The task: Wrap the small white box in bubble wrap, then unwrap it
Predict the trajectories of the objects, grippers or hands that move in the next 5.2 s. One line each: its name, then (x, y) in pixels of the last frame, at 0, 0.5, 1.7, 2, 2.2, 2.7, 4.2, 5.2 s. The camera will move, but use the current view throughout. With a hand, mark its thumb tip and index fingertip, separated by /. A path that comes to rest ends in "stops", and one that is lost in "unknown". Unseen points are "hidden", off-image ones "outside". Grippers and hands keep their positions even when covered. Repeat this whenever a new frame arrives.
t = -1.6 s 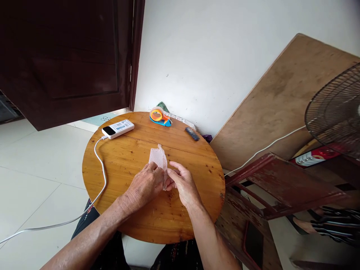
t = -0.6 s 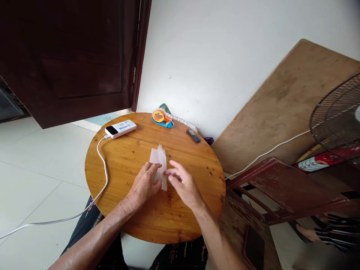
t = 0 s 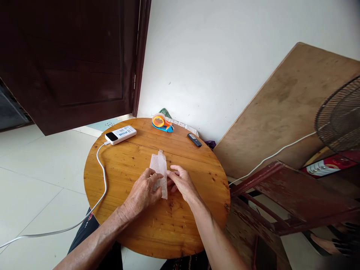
pinkish bubble wrap sheet: (160, 173) (160, 174) (160, 185) (160, 195) (160, 190) (163, 186) (160, 185) (159, 180)
left hand: (156, 187)/(163, 176) (158, 189)/(165, 177) (153, 185)/(153, 171) (153, 195)/(160, 182) (152, 192)/(160, 180) (162, 194)/(162, 177) (158, 179)/(154, 164) (157, 170)/(156, 160)
right hand: (166, 171)/(169, 166) (161, 168)/(164, 167) (165, 184)/(164, 185) (164, 202)/(160, 192) (166, 195)/(162, 188) (166, 183)/(164, 187) (162, 170)/(159, 176) (164, 167)/(163, 177)

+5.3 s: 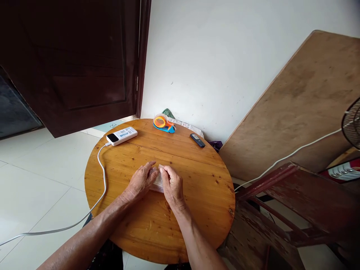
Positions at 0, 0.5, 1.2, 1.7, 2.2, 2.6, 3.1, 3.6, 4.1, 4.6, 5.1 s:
left hand: (156, 171)/(156, 162) (156, 183)/(159, 176) (156, 183)/(157, 177) (156, 183)/(160, 175) (156, 183)/(160, 174) (156, 183)/(159, 175) (156, 182)/(159, 175) (152, 186)/(158, 172) (152, 186)/(159, 174) (153, 185)/(160, 174) (154, 180)/(158, 176)
right hand: (162, 169)/(160, 177) (164, 166)/(161, 172) (163, 175)/(159, 178) (163, 178)/(158, 180) (163, 179)/(159, 178) (170, 171)/(165, 169) (168, 181)/(163, 174) (166, 186)/(161, 176) (162, 180)/(159, 180) (164, 176)/(160, 179) (165, 177)/(162, 177)

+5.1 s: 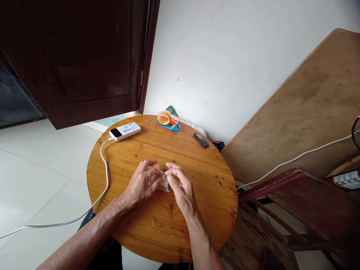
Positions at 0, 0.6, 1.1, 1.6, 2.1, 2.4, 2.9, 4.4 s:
pinkish bubble wrap sheet: (161, 181) (159, 180) (159, 179) (159, 178) (157, 177) (156, 176) (156, 177) (163, 181)
left hand: (158, 179)/(161, 175) (158, 181)/(161, 172) (157, 184)/(159, 162) (160, 182)/(160, 164) (159, 181)/(160, 163) (158, 180)/(157, 163) (159, 182)/(158, 162) (164, 193)/(160, 159)
right hand: (170, 177)/(166, 176) (167, 175)/(164, 177) (167, 176)/(162, 178) (166, 180)/(161, 175) (165, 176)/(161, 179) (165, 177)/(160, 179) (166, 177)/(161, 180) (173, 161)/(170, 163)

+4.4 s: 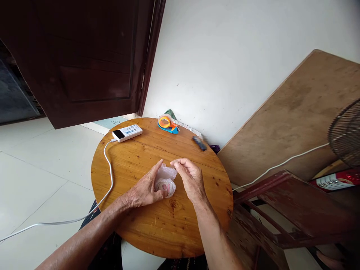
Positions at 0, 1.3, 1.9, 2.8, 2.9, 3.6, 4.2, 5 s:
pinkish bubble wrap sheet: (165, 181) (163, 190) (168, 187) (167, 185) (165, 184) (163, 177) (168, 170) (160, 181)
small white box: (164, 187) hidden (165, 201) (163, 197) (166, 198) (162, 187) (164, 180) (164, 180)
left hand: (167, 192)/(162, 160) (161, 180)/(165, 164) (155, 170)/(160, 161) (164, 171)/(161, 172) (160, 165)/(157, 166) (149, 162)/(149, 154) (168, 170)/(165, 162) (161, 217)/(159, 219)
right hand: (175, 162)/(172, 164) (172, 167)/(174, 166) (186, 162)/(181, 169) (189, 163)/(185, 167) (192, 162)/(188, 167) (180, 169)/(182, 163) (183, 170)/(186, 161) (184, 170)/(186, 162)

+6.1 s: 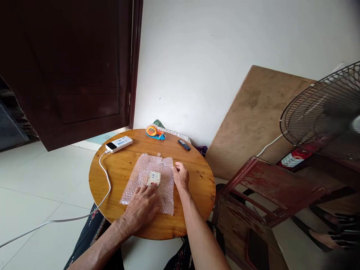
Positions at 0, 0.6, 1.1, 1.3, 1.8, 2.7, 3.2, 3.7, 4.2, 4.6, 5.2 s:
small white box: (154, 178) (181, 169) (184, 173) (190, 171) stops
left hand: (155, 207)/(158, 200) (157, 207)/(160, 199) (157, 208)/(160, 200) (158, 209)/(161, 199) (150, 195)/(151, 185) (154, 198)/(153, 188) (152, 199)/(152, 190) (147, 198)/(151, 189) (145, 198)/(151, 190) (145, 198)/(151, 190) (149, 197)/(154, 188)
right hand: (174, 167)/(174, 163) (170, 176)/(168, 167) (179, 177)/(178, 169) (162, 174)/(158, 168) (158, 174)/(155, 168) (159, 173)/(157, 168) (164, 155)/(163, 152) (159, 152)/(161, 147) (160, 154)/(161, 152) (159, 151)/(159, 145) (176, 160)/(176, 155)

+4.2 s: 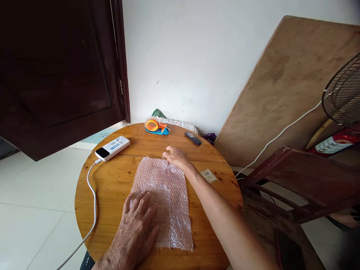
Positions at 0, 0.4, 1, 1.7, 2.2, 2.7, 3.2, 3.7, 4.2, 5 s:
pinkish bubble wrap sheet: (161, 197) (161, 197) (161, 197) (161, 197) (161, 197) (159, 189) (157, 189) (161, 177) (162, 179) (161, 180)
small white box: (208, 176) (208, 176) (208, 176) (162, 184) (161, 188) (161, 189) (162, 190) (166, 192) stops
left hand: (151, 220)/(158, 208) (151, 220)/(158, 208) (157, 219)/(161, 206) (175, 231)/(174, 206) (152, 228)/(154, 216) (149, 226)/(155, 219) (149, 209)/(154, 213) (154, 183)/(156, 186) (157, 185)/(157, 188) (157, 189)/(157, 191)
right hand: (165, 154)/(165, 151) (162, 151)/(162, 143) (186, 164)/(185, 155) (166, 190)/(165, 169) (167, 195)/(160, 177) (168, 196)/(159, 178) (167, 193)/(162, 175) (177, 185)/(172, 169) (175, 185)/(171, 181) (178, 185)/(170, 183)

